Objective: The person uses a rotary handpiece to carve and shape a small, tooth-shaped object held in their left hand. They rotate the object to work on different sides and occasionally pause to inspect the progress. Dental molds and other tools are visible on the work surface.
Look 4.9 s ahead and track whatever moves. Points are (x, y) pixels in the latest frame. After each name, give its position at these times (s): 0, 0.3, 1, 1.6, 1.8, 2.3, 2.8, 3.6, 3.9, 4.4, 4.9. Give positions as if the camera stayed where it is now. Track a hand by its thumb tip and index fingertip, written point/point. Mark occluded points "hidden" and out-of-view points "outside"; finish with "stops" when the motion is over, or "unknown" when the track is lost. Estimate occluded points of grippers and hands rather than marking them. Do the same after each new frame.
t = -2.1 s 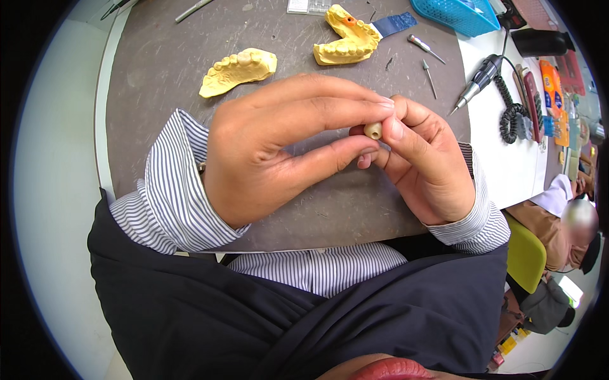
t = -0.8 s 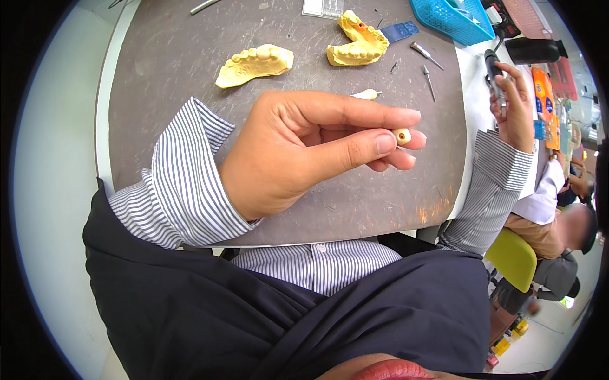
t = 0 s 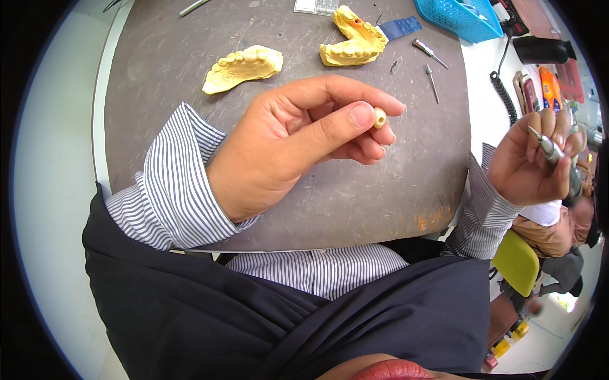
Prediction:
small cream tooth-shaped crown: (379, 118) (382, 127) (381, 127) (385, 132) (380, 128) (378, 123) (377, 129) (366, 139) (369, 141) (367, 142) (362, 141)
black and silver rotary handpiece: (554, 154) (525, 158) (514, 168) (506, 176) (506, 182) (492, 172) (482, 184) (467, 197) (468, 199) (461, 200) (453, 199)
left hand: (366, 110)/(391, 107) (366, 108)/(395, 111) (371, 123)/(396, 115) (372, 125)/(394, 123) (369, 116)/(392, 118) (367, 115)/(388, 109) (368, 127)/(383, 111) (355, 141)/(365, 126) (359, 143)/(368, 126) (354, 147)/(360, 124) (350, 145)/(358, 128)
right hand: (568, 167)/(566, 156) (528, 190)/(532, 136) (509, 173)/(513, 153) (468, 179)/(494, 162) (462, 185)/(492, 168) (441, 158)/(471, 149) (424, 167)/(454, 161) (400, 173)/(429, 177) (403, 173)/(429, 175) (400, 172)/(425, 175) (393, 172)/(415, 174)

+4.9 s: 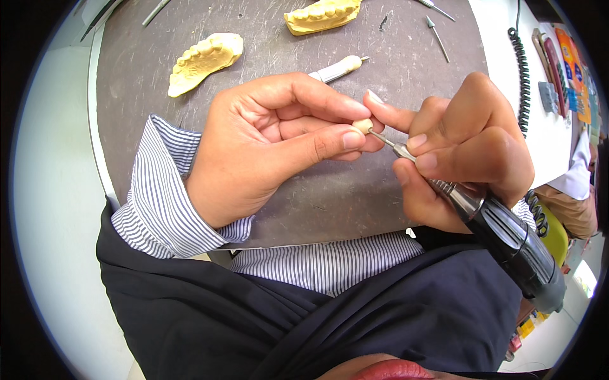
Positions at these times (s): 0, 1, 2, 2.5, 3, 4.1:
black and silver rotary handpiece: (480, 211) (484, 199) (511, 182) (493, 199) (489, 190) (480, 194)
left hand: (347, 132)/(356, 109) (347, 125)/(361, 110) (347, 109)/(366, 94) (350, 109)/(368, 101) (349, 107)/(365, 103) (340, 114)/(357, 109)
right hand: (405, 160)/(432, 167) (412, 150)/(430, 152) (432, 149)/(461, 137) (412, 158)/(430, 161) (408, 150)/(421, 152) (399, 154)/(407, 148)

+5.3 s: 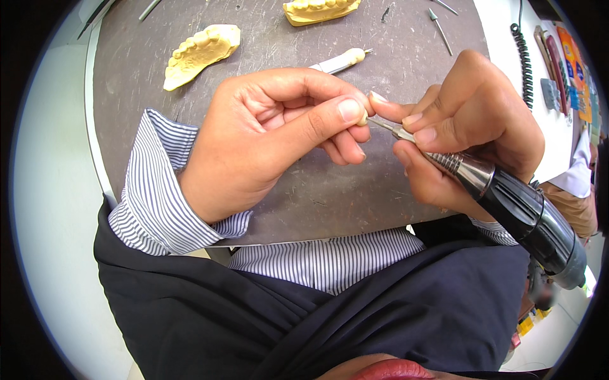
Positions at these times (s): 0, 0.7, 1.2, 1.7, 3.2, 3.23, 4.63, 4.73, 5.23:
small cream tooth-shaped crown: (363, 118) (357, 117) (356, 118) (365, 114) (381, 120) (380, 120) (340, 127) (345, 125) (354, 131)
black and silver rotary handpiece: (490, 184) (483, 185) (484, 187) (513, 183) (514, 202) (512, 201) (447, 199) (456, 199) (463, 208)
left hand: (349, 103)/(366, 103) (344, 103)/(364, 106) (343, 103)/(361, 103) (348, 97)/(369, 97) (364, 121)/(382, 103) (362, 120)/(381, 103) (326, 130)/(339, 122) (328, 132)/(342, 121) (341, 136)/(355, 121)
right hand: (402, 145)/(424, 141) (397, 148)/(415, 143) (396, 143)/(412, 148) (431, 147)/(462, 136) (430, 163)/(461, 162) (429, 161)/(458, 160) (375, 159)/(389, 156) (380, 160)/(393, 156) (387, 163)/(402, 164)

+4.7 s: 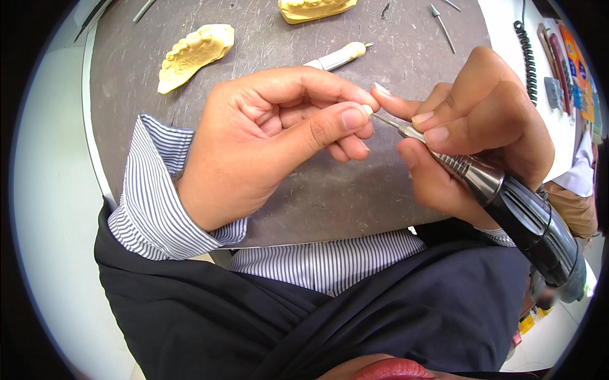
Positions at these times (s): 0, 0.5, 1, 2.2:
small cream tooth-shaped crown: (367, 110) (379, 116) (386, 126) (378, 130)
black and silver rotary handpiece: (497, 192) (503, 201) (508, 216) (499, 217)
left hand: (350, 118)/(363, 106) (364, 122)/(378, 105) (376, 130)/(387, 109) (364, 140)/(375, 112)
right hand: (409, 149)/(432, 142) (417, 152)/(442, 152) (428, 166)/(457, 174) (414, 158)/(445, 171)

